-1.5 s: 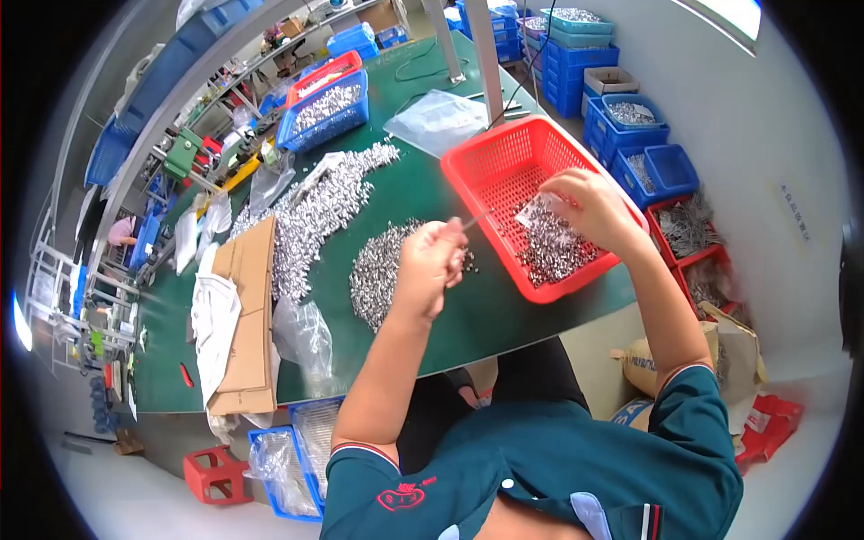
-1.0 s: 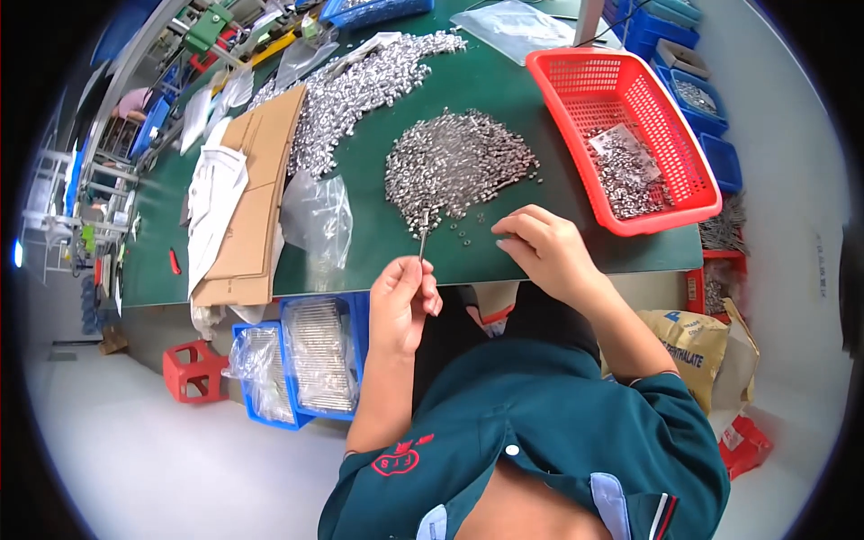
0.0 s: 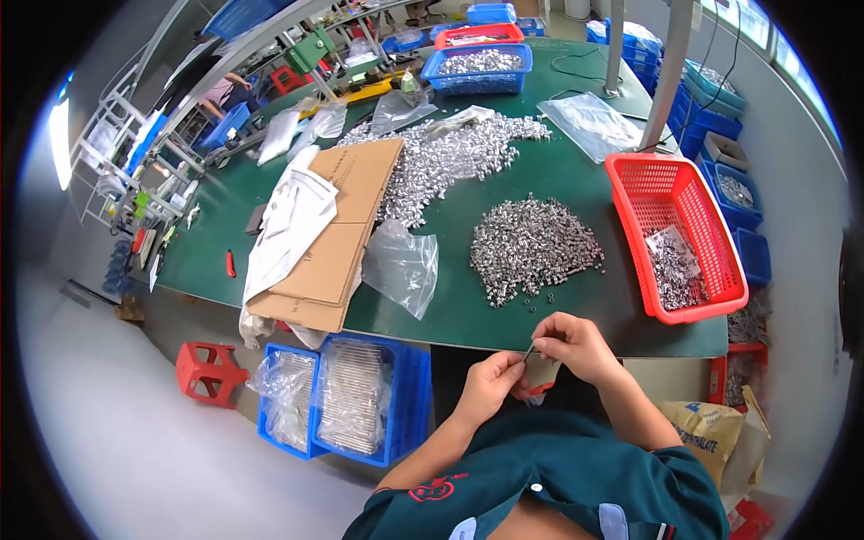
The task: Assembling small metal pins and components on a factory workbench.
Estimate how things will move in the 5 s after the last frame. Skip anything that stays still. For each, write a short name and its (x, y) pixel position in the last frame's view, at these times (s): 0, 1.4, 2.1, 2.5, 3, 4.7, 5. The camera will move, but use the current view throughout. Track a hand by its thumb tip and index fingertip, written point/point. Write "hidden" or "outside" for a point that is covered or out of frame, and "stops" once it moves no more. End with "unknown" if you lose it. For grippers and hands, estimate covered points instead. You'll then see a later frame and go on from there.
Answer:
small metal ring: (533, 343) (532, 322) (532, 352) (530, 362) hidden hidden hidden
small metal ring: (549, 298) (549, 298) (549, 298) (549, 298) hidden (546, 299) (539, 318)
left hand: (519, 364)/(528, 360) (510, 365)/(513, 365) (517, 368)/(518, 369) (518, 376)/(520, 380) (505, 365)/(508, 369) stops
right hand: (538, 342)/(539, 340) (537, 324)/(538, 319) (543, 352)/(544, 346) (537, 366)/(534, 357) (537, 310)/(532, 301) (551, 303)/(556, 296) (548, 317)/(551, 313)

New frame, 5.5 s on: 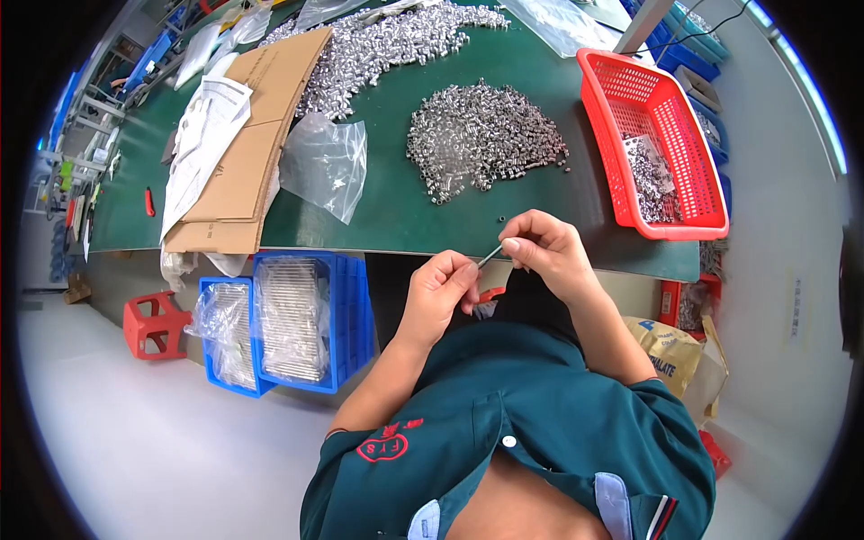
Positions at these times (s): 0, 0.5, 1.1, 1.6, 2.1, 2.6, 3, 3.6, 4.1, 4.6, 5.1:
thin metal pin: (489, 256) (487, 264) (475, 255) (498, 262) (498, 263) (470, 251) (476, 252) (486, 265) (469, 258) (475, 263) (464, 257)
small metal ring: (501, 219) (501, 219) (501, 219) (501, 219) (501, 219) (501, 219) (504, 228) (497, 257) hidden hidden hidden
left hand: (472, 265)/(475, 276) (472, 271)/(476, 281) (459, 266)/(468, 278) (479, 269)/(495, 274) (479, 271)/(490, 278) (458, 262)/(467, 267) (461, 263)/(470, 269) (469, 272)/(472, 282) (453, 266)/(459, 277) (459, 270)/(465, 280) (449, 266)/(456, 277)
right hand: (506, 242)/(505, 241) (505, 255)/(504, 253) (565, 228)/(549, 243) (585, 210)/(560, 244) (580, 208)/(550, 238) (513, 223)/(514, 207) (507, 231)/(507, 229) (499, 266)/(495, 256) (555, 176)/(566, 159) (540, 201)/(542, 197) (498, 216)/(502, 213)

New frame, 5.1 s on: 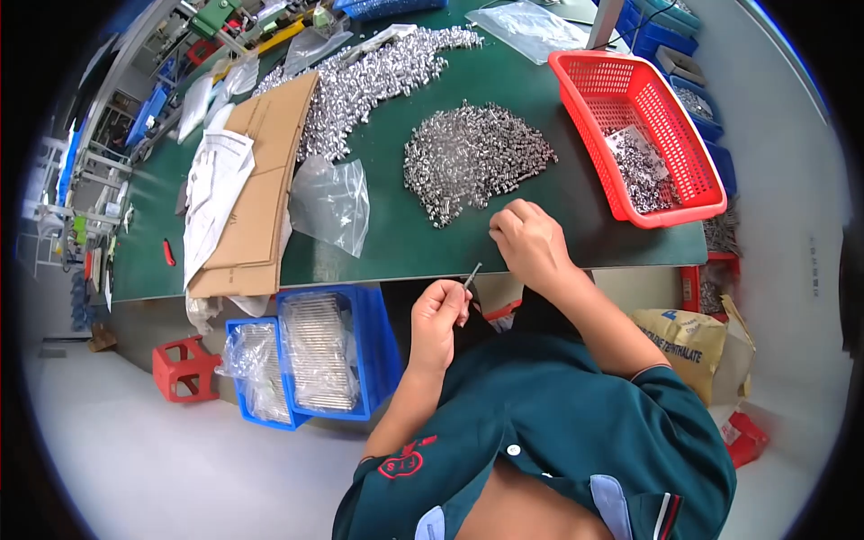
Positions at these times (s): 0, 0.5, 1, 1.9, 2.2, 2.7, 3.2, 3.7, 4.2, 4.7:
thin metal pin: (471, 275) (475, 272) (490, 277) (482, 278) (478, 273) (486, 278) (489, 288) (479, 286) (478, 283) (483, 278)
small metal ring: hidden (514, 216) (502, 266) hidden hidden hidden hidden hidden hidden hidden
small metal ring: hidden (508, 230) (508, 230) (508, 230) (507, 230) (497, 266) (500, 281) (487, 279) (488, 276) (493, 269)
right hand: (499, 232)/(502, 228) (521, 216)/(524, 213) (510, 265)/(506, 258) (520, 245)/(517, 226) (515, 231)/(515, 220) (506, 270)/(502, 262) (505, 282)/(508, 270) (496, 280)/(502, 268) (493, 277)/(500, 263) (498, 281)/(487, 262)

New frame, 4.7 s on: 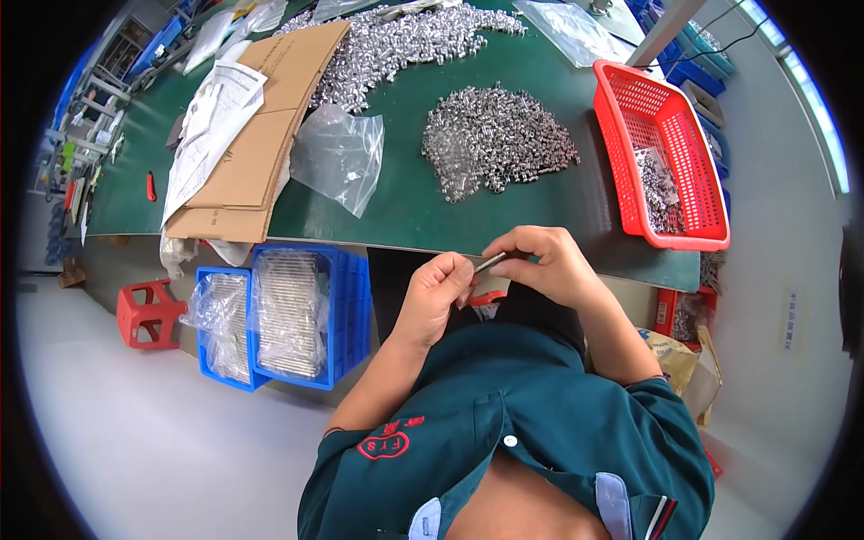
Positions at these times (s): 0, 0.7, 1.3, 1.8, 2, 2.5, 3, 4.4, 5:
thin metal pin: (489, 262) (474, 258) (484, 255) (486, 260) (490, 255) (501, 254) (535, 229) (456, 253) (460, 257)
small metal ring: hidden (506, 201) (499, 243) (500, 251) (506, 246) (514, 247) hidden hidden hidden
left hand: (466, 263)/(472, 279) (457, 265)/(459, 279) (466, 262)/(470, 275) (467, 264)/(470, 275) (469, 259)/(475, 272) (483, 257)/(484, 268) (517, 227)/(516, 245) (440, 265)/(448, 275) (445, 266)/(453, 277)
right hand: (504, 267)/(496, 247) (512, 202)/(515, 194) (507, 233)/(507, 239) (508, 245)/(505, 251) (512, 242)/(507, 240) (520, 252)/(526, 244) (568, 242)/(575, 204) (501, 200)/(500, 185) (505, 211)/(507, 203)

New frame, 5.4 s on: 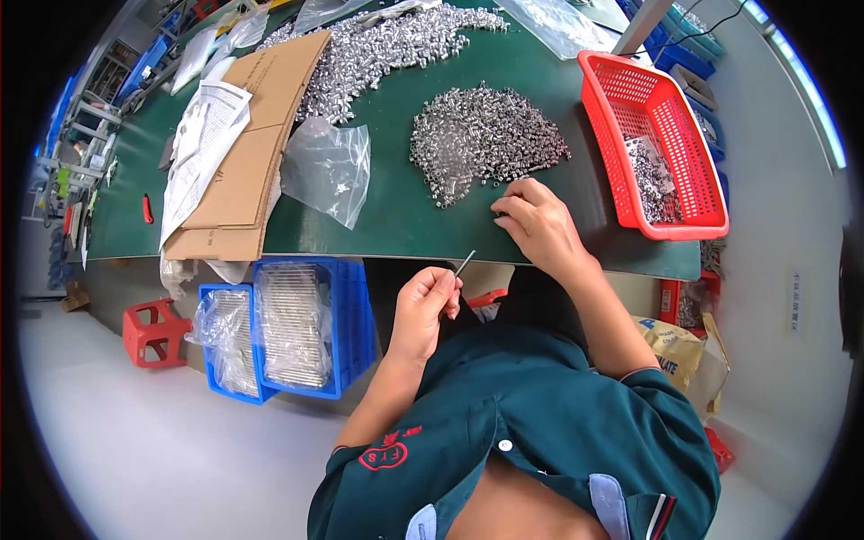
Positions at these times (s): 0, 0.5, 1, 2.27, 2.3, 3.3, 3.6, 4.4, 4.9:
thin metal pin: (464, 263) (466, 263) (478, 273) (478, 264) (478, 265) (483, 260) (491, 263) (497, 274) (483, 264)
small metal ring: (495, 216) (493, 229) (492, 264) hidden hidden hidden hidden hidden hidden
small metal ring: hidden hidden hidden hidden hidden (523, 223) (504, 254) (505, 268) hidden
left hand: (448, 275)/(457, 284) (451, 273)/(459, 281) (461, 280)/(463, 286) (459, 273)/(463, 287) (460, 273)/(463, 286) (465, 272)/(468, 282) (472, 272)/(474, 285) (475, 279)/(478, 293) (465, 273)/(468, 286)
right hand: (507, 220)/(506, 208) (501, 231)/(498, 227) (500, 255)/(492, 261) (528, 217)/(520, 202) (528, 213)/(519, 200) (529, 226)/(528, 219) (513, 255)/(508, 248) (504, 289)/(497, 263) (526, 220)/(530, 212)

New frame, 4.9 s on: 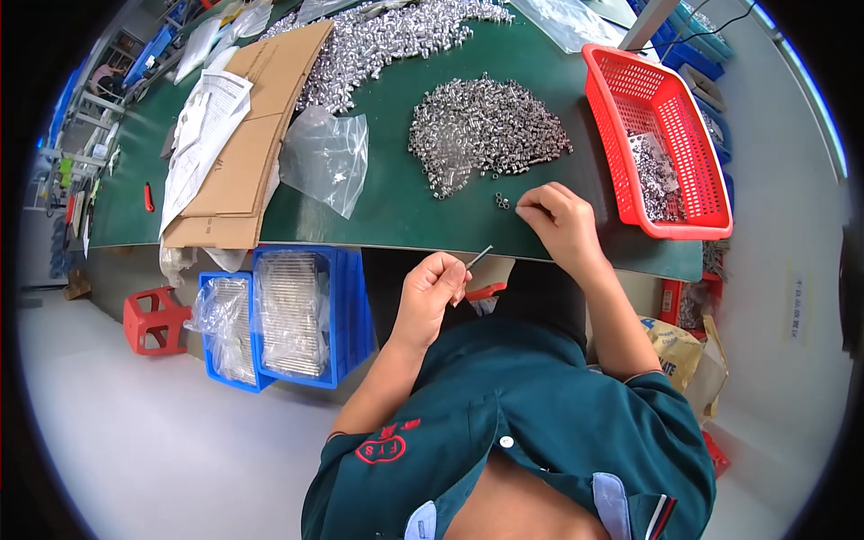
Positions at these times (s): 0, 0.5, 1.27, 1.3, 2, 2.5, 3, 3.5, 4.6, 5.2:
small metal ring: (518, 208) (498, 253) (490, 253) (490, 253) hidden hidden hidden hidden hidden hidden
small metal ring: hidden hidden hidden hidden (504, 204) (512, 205) (522, 202) (523, 204) hidden hidden
right hand: (524, 213)/(529, 206) (509, 240)/(504, 245) (494, 255)/(491, 250) (494, 256)/(491, 249) (529, 209)/(518, 198) (526, 207)/(523, 196) (529, 204)/(529, 197) (531, 207)/(529, 196) (517, 216)/(507, 200) (536, 203)/(537, 198)

